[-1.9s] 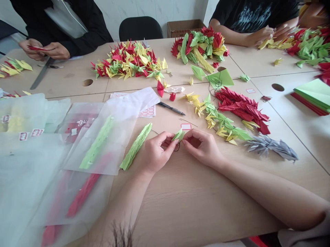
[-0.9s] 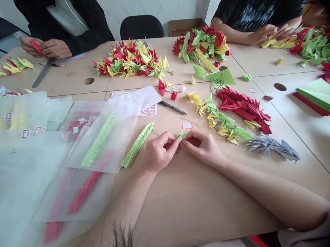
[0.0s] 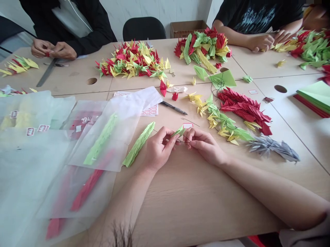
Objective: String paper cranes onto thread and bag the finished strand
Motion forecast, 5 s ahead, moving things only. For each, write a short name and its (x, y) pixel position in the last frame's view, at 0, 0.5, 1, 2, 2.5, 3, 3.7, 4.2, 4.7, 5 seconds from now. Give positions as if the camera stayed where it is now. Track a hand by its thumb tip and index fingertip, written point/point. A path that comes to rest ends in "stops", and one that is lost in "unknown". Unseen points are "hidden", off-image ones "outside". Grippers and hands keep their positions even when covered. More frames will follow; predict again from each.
green paper crane: (179, 132) (173, 127) (177, 124) (180, 137) (181, 138) (183, 140) (181, 142) stops
black thread: (181, 141) (187, 135) (192, 124) (187, 134) (185, 135) (186, 132) (187, 132) (187, 131) (187, 137) (185, 136)
left hand: (178, 137)/(175, 138) (174, 132)/(172, 134) (178, 129)/(175, 128) (179, 137)/(183, 134) (178, 134)/(181, 132) (181, 137)/(182, 139) (181, 139)/(181, 140) (181, 138)/(181, 141) (179, 139)/(178, 146) (179, 139)/(178, 145)
right hand: (190, 143)/(191, 144) (204, 121)/(202, 130) (202, 122)/(196, 120) (185, 140)/(183, 138) (184, 138)/(183, 143) (183, 139)/(184, 143) (183, 140)/(186, 145) stops

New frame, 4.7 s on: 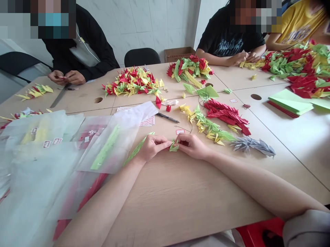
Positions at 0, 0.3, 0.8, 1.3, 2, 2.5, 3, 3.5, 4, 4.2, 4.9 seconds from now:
green paper crane: (174, 147) (174, 146) (175, 145) (173, 150) (175, 145) (171, 134) (171, 136) (175, 141) stops
black thread: (178, 141) (177, 140) (177, 139) (178, 138) (179, 136) (178, 132) (180, 130) (178, 133) (171, 138) (171, 138) (180, 138)
left hand: (172, 143)/(171, 149) (172, 142)/(172, 148) (172, 142)/(172, 147) (175, 142)/(171, 148) (173, 141)/(173, 144) (171, 137)/(171, 143) (168, 136)/(168, 144) (172, 141)/(171, 149) stops
right hand: (176, 145)/(178, 149) (175, 145)/(178, 148) (176, 145)/(179, 148) (174, 149)/(176, 151) (178, 140)/(178, 145) (177, 137)/(175, 133) (179, 135)/(179, 125) (177, 144)/(170, 138) (176, 143)/(172, 135) (175, 143)/(173, 135) (178, 141)/(171, 137)

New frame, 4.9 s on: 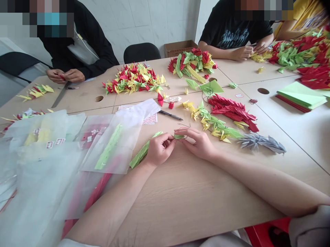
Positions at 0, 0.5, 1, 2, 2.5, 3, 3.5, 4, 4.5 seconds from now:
black thread: (184, 136) (185, 136) (181, 131) (190, 139) stops
left hand: (177, 141)/(175, 144) (178, 140)/(176, 142) (178, 138)/(175, 141) (179, 142)/(181, 132) (173, 140)/(177, 128) (172, 140)/(179, 131) (174, 139)/(178, 134) (176, 140)/(177, 129) (172, 136)/(172, 147)
right hand: (182, 140)/(176, 135) (182, 138)/(181, 138) (180, 139)/(179, 139) (181, 139)/(183, 138) (183, 138)/(182, 140) (184, 138)/(183, 140) (181, 138)/(184, 136) (182, 139)/(178, 137) (181, 141)/(178, 136)

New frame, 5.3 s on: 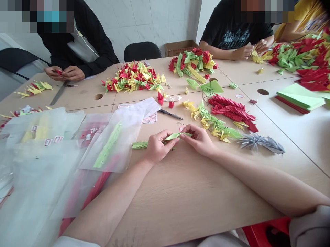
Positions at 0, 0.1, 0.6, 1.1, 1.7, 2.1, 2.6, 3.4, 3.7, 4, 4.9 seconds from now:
green paper crane: (176, 136) (176, 136) (178, 135) (178, 138) (175, 140) (175, 142) (174, 141) (181, 148) (180, 148) (180, 147) (178, 142)
black thread: (181, 132) (181, 132) (177, 138) (181, 134) hidden hidden hidden (178, 152) (178, 152) (178, 151) (182, 130)
left hand: (179, 140)/(177, 141) (178, 138)/(177, 137) (171, 135)/(172, 141) (181, 137)/(180, 139) (180, 141)/(180, 142) (182, 142)/(182, 143) (179, 140)/(179, 140) (181, 146)/(180, 147) (181, 145)/(180, 146) (179, 143)/(179, 145) (180, 140)/(178, 142)
right hand: (181, 136)/(183, 137) (180, 135)/(182, 136) (182, 131)/(183, 135) (182, 134)/(183, 139) (181, 141)/(177, 140) (182, 141)/(179, 141) (185, 144)/(178, 144) (180, 145)/(187, 149) (180, 145)/(187, 148) (180, 143)/(185, 147) (182, 136)/(185, 142)

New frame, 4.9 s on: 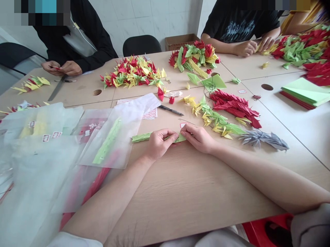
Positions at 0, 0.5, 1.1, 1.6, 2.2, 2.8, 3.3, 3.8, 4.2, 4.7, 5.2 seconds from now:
black thread: (183, 126) (183, 126) (183, 127) (192, 137) (192, 137) (192, 143) stops
left hand: (180, 136)/(178, 138) (182, 137)/(180, 138) (180, 139)/(178, 141) (170, 127)/(177, 133) (179, 134)/(177, 139) (180, 135)/(176, 140) (179, 137)/(177, 141) (180, 137)/(179, 140) (183, 141)/(180, 142) (181, 136)/(181, 142) (182, 139)/(180, 142)
right hand: (182, 132)/(185, 138) (180, 135)/(183, 137) (183, 130)/(185, 138) (186, 139)/(184, 139) (181, 138)/(179, 140) (179, 136)/(180, 138) (179, 137)/(182, 137) (179, 136)/(183, 135) stops

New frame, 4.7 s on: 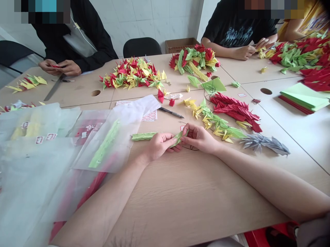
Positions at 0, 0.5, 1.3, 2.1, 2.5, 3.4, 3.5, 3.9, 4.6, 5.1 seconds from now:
green paper crane: (177, 139) (178, 137) (180, 137) (178, 136) (179, 135) (176, 140) (176, 141) (176, 141) (181, 144) (181, 146)
black thread: (192, 148) (191, 148) (191, 147) (190, 148) (190, 148) (189, 149) (189, 149) (189, 150) (192, 151) (192, 154)
left hand: (182, 140)/(181, 145) (183, 143)/(181, 146) (184, 143)/(181, 146) (182, 139)/(180, 141) (180, 138)/(180, 141) (184, 143)/(182, 143) (184, 143)/(182, 142) (183, 141)/(181, 143) (184, 146)/(179, 144) (183, 143)/(182, 143)
right hand: (180, 139)/(185, 137) (180, 141)/(185, 136) (181, 140)/(184, 136) (181, 138)/(183, 135) (182, 138)/(182, 133) (183, 138)/(179, 139) (183, 139)/(179, 139) (183, 141)/(178, 142) (181, 136)/(184, 142) (179, 141)/(185, 147)

